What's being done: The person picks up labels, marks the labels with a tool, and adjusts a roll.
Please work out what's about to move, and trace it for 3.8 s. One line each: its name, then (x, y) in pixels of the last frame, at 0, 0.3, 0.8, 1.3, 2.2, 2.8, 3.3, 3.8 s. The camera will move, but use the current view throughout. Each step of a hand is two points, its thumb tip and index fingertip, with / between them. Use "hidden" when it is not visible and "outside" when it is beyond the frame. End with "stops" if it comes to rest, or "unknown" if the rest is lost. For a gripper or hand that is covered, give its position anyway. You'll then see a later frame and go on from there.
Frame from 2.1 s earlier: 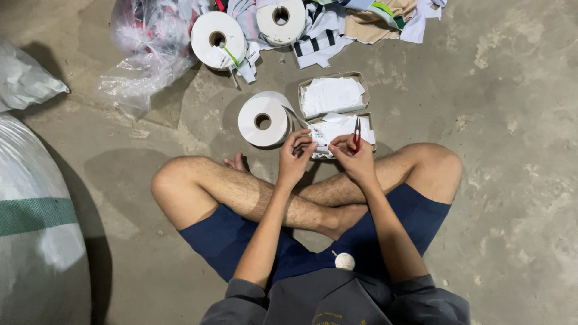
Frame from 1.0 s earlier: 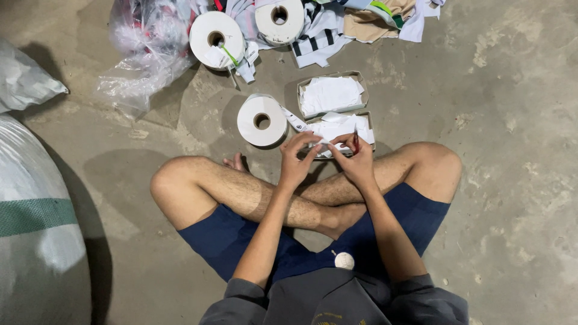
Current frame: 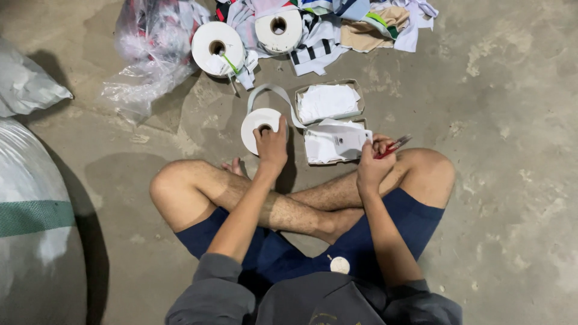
red thread snips: (393, 147) (373, 135) (310, 122) (355, 141) (349, 138) (340, 128) (306, 119) (340, 130)
printed white label strip: (332, 135) (326, 130) (304, 113) (327, 129) (325, 131) (326, 123) (305, 118) (318, 123)
left hand: (279, 147)/(281, 119) (297, 146)/(283, 117) (290, 146)/(280, 119) (282, 148)/(283, 117) (280, 147)/(280, 116) (294, 152)/(287, 119) (284, 141)/(282, 113) (284, 147)/(285, 117)
right hand: (369, 137)/(380, 150) (352, 148)/(365, 141) (311, 133)/(315, 127) (352, 156)/(363, 149) (353, 154)/(361, 147) (341, 139)/(346, 137) (309, 131)/(315, 122) (333, 143)/(345, 133)

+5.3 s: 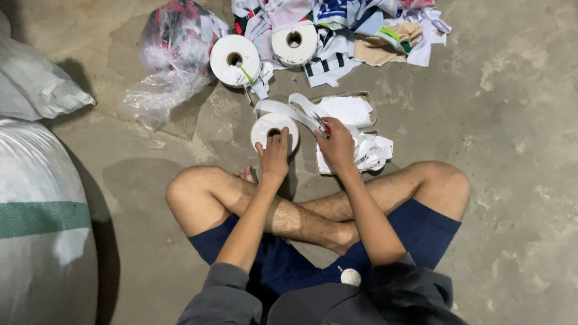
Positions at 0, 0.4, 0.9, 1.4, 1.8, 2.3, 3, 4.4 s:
red thread snips: (323, 125) (348, 119) (341, 123) (387, 132) (391, 141) (369, 146) (398, 142) (363, 148)
printed white label strip: (307, 116) (317, 112) (321, 112) (344, 138) (347, 142) (327, 148) (309, 149) (302, 145)
left hand: (280, 158)/(286, 131) (283, 163)/(292, 131) (282, 165)/(294, 130) (338, 167)/(342, 138) (351, 151)/(346, 144) (330, 157)/(325, 154) (292, 169)/(281, 153) (323, 160)/(328, 148)
right hand: (317, 133)/(322, 121) (345, 132)/(350, 130) (330, 132)/(339, 129) (382, 142)/(386, 145) (359, 144)/(380, 155) (347, 144)/(361, 152) (366, 143)/(384, 149) (336, 159)/(358, 160)

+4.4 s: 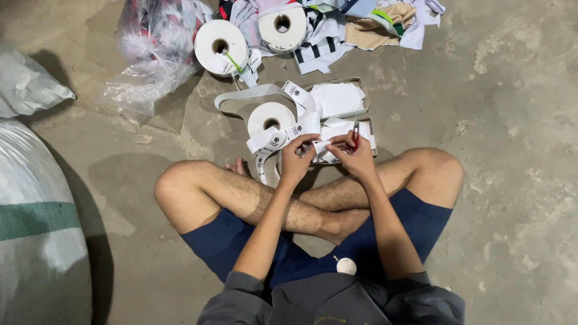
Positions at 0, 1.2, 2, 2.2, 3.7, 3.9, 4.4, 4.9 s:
red thread snips: (356, 135) (360, 134) (354, 134) (349, 140) stops
right hand: (328, 147)/(350, 148) (330, 142)/(353, 147) (341, 133)/(335, 132) (326, 148)/(329, 140) (327, 150)/(329, 145) stops

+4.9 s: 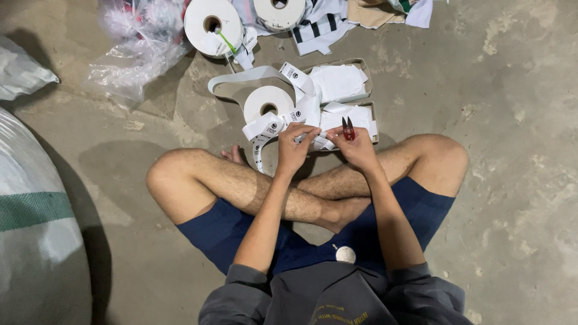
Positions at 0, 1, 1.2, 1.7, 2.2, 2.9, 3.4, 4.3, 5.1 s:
red thread snips: (348, 129) (353, 127) (354, 126) (342, 119) (335, 134) (347, 132) stops
left hand: (318, 128)/(320, 129) (321, 129)/(321, 123) (323, 130)/(322, 129) (303, 120)/(307, 119) (302, 121)/(304, 120) (320, 129)/(321, 128) (322, 129)/(323, 128) (322, 128)/(324, 128) (326, 132)/(328, 132)
right hand: (327, 135)/(325, 132) (332, 132)/(332, 129) (332, 132)/(331, 129) (347, 128)/(336, 123) (330, 140)/(333, 128) (329, 137)/(332, 133) (332, 135)/(333, 134) (330, 138)/(330, 136) (330, 139)/(330, 137)

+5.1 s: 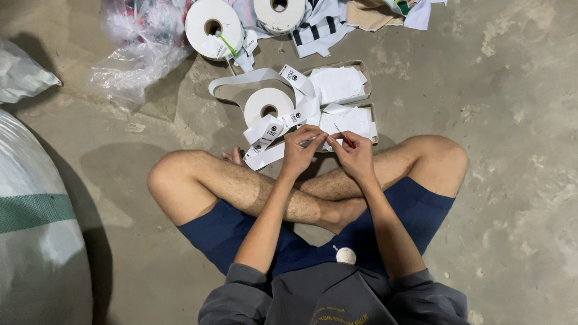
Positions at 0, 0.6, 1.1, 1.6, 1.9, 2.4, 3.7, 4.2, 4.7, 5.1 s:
red thread snips: (344, 136) (347, 135) (349, 124) (337, 133) (338, 134) (338, 133) (335, 131) stops
left hand: (326, 135)/(327, 134) (323, 130)/(323, 131) (308, 123)/(312, 123) (306, 124)/(309, 124) (305, 124)/(307, 123) (310, 126)/(310, 124) (320, 130)/(318, 130) (320, 129)/(318, 128) (318, 128)/(318, 128) (326, 135)/(324, 133)
right hand: (330, 141)/(330, 139) (329, 140)/(331, 135) (350, 129)/(348, 120) (331, 138)/(335, 125) stops

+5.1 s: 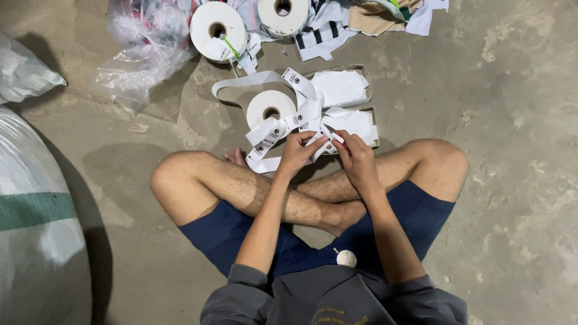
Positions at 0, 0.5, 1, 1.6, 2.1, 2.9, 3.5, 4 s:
red thread snips: (335, 135) (389, 123) (373, 129) (341, 130) (363, 123) (310, 101) (320, 115) (352, 103)
printed white label strip: (295, 122) (293, 124) (294, 122) (291, 124) (291, 125) (289, 125) (282, 123) (282, 124)
left hand: (328, 137)/(326, 136) (329, 140)/(328, 139) (326, 135)/(325, 138) (288, 125)/(288, 122) (323, 147)/(325, 140) (316, 151)/(313, 145) (311, 138)/(310, 136) (317, 138)/(318, 139)
right hand: (333, 142)/(337, 131) (384, 123)/(387, 116) (364, 121)/(363, 123) (342, 134)/(341, 132) (362, 119)/(356, 125) (309, 102)/(307, 112) (317, 116)/(322, 119) (344, 108)/(340, 107)

